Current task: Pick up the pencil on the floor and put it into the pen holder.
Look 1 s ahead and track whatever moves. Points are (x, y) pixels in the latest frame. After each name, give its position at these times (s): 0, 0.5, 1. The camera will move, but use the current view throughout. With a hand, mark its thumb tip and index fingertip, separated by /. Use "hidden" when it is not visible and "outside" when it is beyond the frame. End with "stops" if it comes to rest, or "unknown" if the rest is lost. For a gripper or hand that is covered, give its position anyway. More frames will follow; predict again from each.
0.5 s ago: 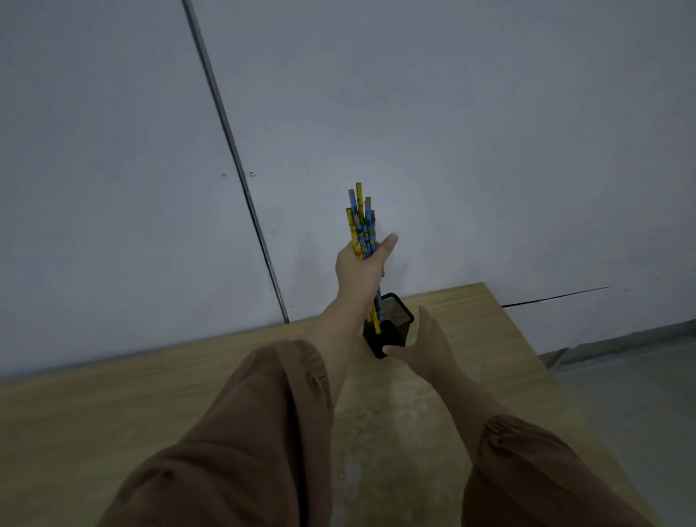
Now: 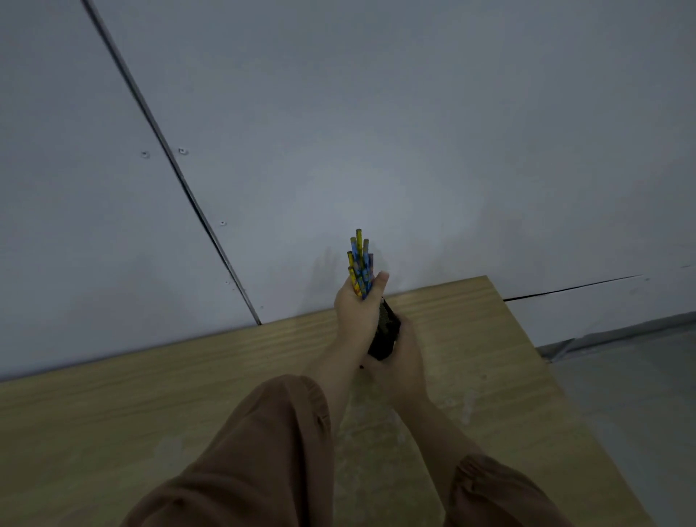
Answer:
bunch of yellow and blue pencils: (362, 279) (375, 290) (426, 277)
black mesh pen holder: (383, 331) (384, 328) (425, 304)
left hand: (384, 272)/(381, 282) (397, 277)/(371, 269) (401, 256)/(391, 262)
right hand: (354, 349)/(387, 316) (358, 340)/(394, 317) (401, 308)/(441, 290)

